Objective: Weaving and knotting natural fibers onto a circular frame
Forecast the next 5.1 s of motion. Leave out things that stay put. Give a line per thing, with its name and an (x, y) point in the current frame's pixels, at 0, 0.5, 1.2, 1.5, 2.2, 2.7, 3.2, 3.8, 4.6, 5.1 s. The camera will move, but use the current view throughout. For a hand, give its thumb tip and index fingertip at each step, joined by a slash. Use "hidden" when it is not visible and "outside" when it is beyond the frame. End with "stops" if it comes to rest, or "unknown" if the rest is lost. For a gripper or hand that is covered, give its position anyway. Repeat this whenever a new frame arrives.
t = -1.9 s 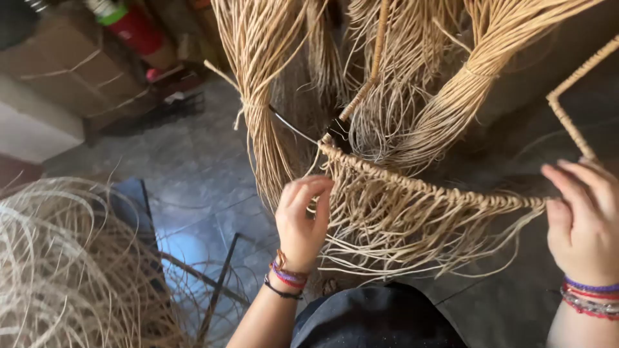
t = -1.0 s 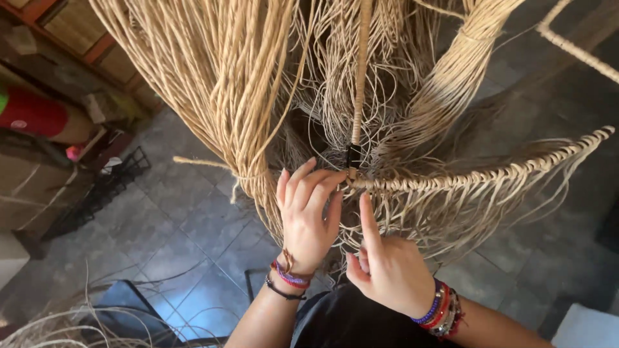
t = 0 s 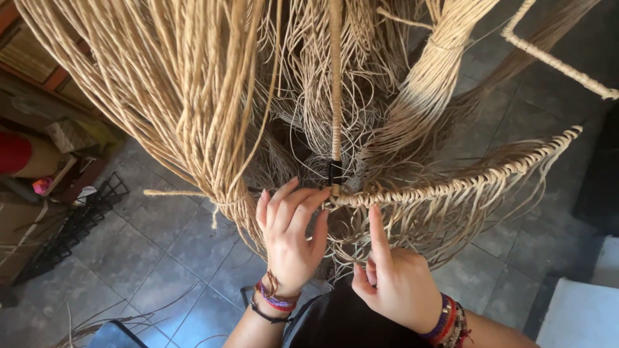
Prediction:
left hand: (322, 208)/(327, 191) (356, 211)/(356, 190) (375, 197)/(375, 195) (372, 197)/(375, 194) (369, 197)/(372, 194) (411, 193)/(410, 189) (408, 193)/(409, 191) (407, 190)/(408, 190) (406, 193)/(408, 191) (452, 184)/(449, 181)
right hand: (362, 266)/(373, 211) (371, 265)/(377, 208) (386, 268)/(386, 210) (393, 267)/(392, 209) (407, 264)/(407, 205) (407, 267)/(402, 206) (422, 266)/(419, 206) (424, 262)/(424, 201) (434, 260)/(440, 197) (442, 261)/(439, 197)

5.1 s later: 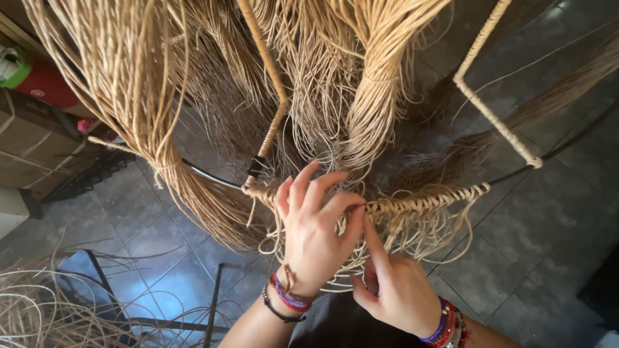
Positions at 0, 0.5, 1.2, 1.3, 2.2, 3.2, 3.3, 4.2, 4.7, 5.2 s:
left hand: (361, 207)/(359, 202) (359, 206)/(359, 203) (354, 206)/(357, 203) (354, 206)/(357, 203) (409, 199)/(403, 199) (398, 200)/(394, 199) (398, 199)/(394, 199) (386, 230)/(377, 216) outside outside
right hand: (355, 280)/(363, 219) (371, 278)/(381, 217) (387, 276)/(400, 217) (390, 275)/(404, 216) (404, 269)/(416, 213) (423, 262)/(445, 207) (426, 262)/(451, 205) (398, 287)/(382, 257) outside outside

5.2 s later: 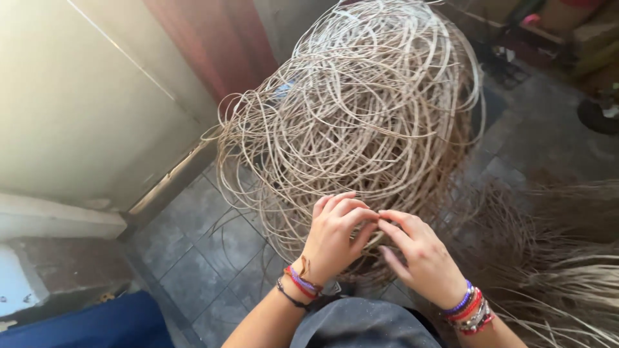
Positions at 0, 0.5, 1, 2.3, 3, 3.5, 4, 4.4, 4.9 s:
single fiber strand: hidden hidden (388, 174) (478, 253) (503, 264) (519, 313) outside outside outside
left hand: (374, 224)/(376, 220) (367, 202)/(368, 197) (379, 197)/(379, 194) (471, 306)/(476, 314) (507, 314)/(505, 317) (497, 260)/(513, 253) (489, 220)/(494, 241) (565, 322)/outside outside
right hand: (382, 248)/(379, 222) (389, 208)/(385, 186) (409, 172)/(408, 172) (483, 250)/(472, 230) (497, 232)/(469, 225) (526, 282)/(507, 300) outside outside outside

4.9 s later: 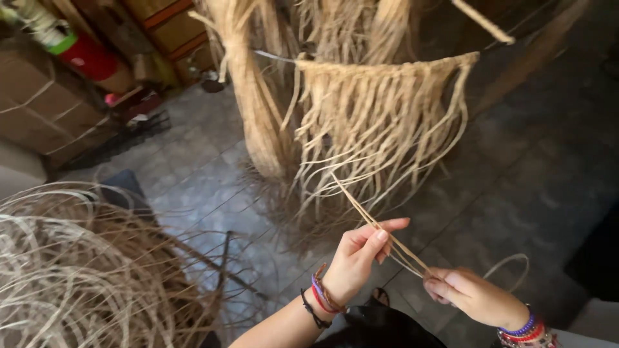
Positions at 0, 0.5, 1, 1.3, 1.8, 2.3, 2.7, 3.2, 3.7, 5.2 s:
single fiber strand: (430, 276) (503, 254) (505, 224) (481, 209) (476, 179) (488, 138) (488, 127) (475, 137) (490, 119) (469, 76)
left hand: (386, 231)/(385, 256) (466, 217)/(480, 224) (451, 191)/(465, 193) (495, 212)/(499, 165) (405, 180)/(407, 169) (418, 164)/(425, 161) (444, 159)/(436, 167) (436, 174)/(436, 184) (479, 132)/(473, 133) (472, 88)/(468, 94)
right hand: (425, 282)/(438, 300) (498, 264)/(493, 273) (510, 230)/(499, 244) (486, 212)/(488, 226) (527, 202)/(514, 201) (530, 136)/(531, 143) (530, 110)/(534, 116) (521, 108)/(523, 118) (510, 108)/(512, 117) (489, 63)/(473, 48)

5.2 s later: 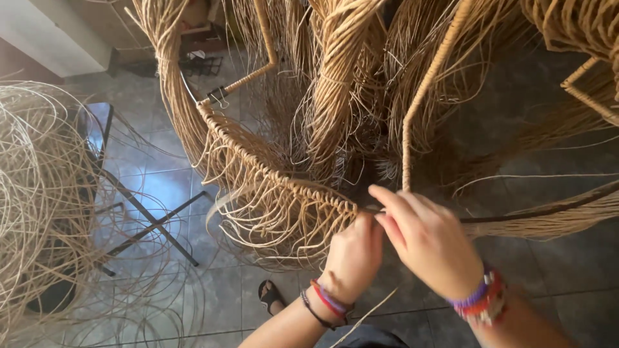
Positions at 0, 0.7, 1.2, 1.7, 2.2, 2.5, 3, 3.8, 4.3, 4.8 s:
single fiber strand: (370, 213) (399, 226) (391, 243) (394, 245) (387, 242) (386, 238) (380, 239) (378, 243) (376, 243) (373, 242)
left hand: (379, 224)/(374, 227) (398, 236)/(395, 241) (388, 261)/(388, 247) (393, 264)/(390, 258) (391, 267)/(403, 260) (389, 252)/(394, 263) (392, 267)/(396, 280) (376, 289)/(360, 298) (358, 288)/(364, 295) (377, 247)/(373, 265)
right hand: (384, 216)/(373, 189) (400, 250)/(412, 255) (396, 247)/(391, 250) (403, 251)/(400, 244) (400, 247)/(389, 240) (401, 246)/(393, 241) (393, 243)/(389, 240) (392, 242)/(385, 238) (387, 244)/(382, 241) (382, 241)/(376, 238)

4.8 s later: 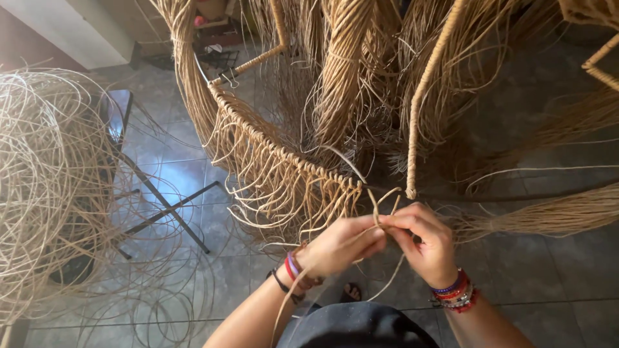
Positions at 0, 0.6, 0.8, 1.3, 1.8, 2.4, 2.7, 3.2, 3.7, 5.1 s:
single fiber strand: (376, 217) (366, 219) (361, 212) (372, 192) (364, 188) (360, 222) (350, 219) (339, 200) (332, 203) hidden
left hand: (383, 230)/(378, 249) (356, 257)/(347, 254) (344, 239)/(364, 212) (344, 136)/(344, 175) (327, 117)/(332, 153) (343, 245)/(352, 271) (342, 227)/(341, 258) (332, 216)/(332, 227) (229, 234)/(247, 225) outside
right hand: (388, 224)/(382, 221) (376, 226)/(370, 218) (369, 230)/(365, 220) (387, 237)/(380, 221) (381, 238)/(374, 224) (357, 272)/(354, 243) (387, 198)/(390, 193) (376, 190)/(393, 198) (289, 252)/(275, 235) (21, 191)/outside

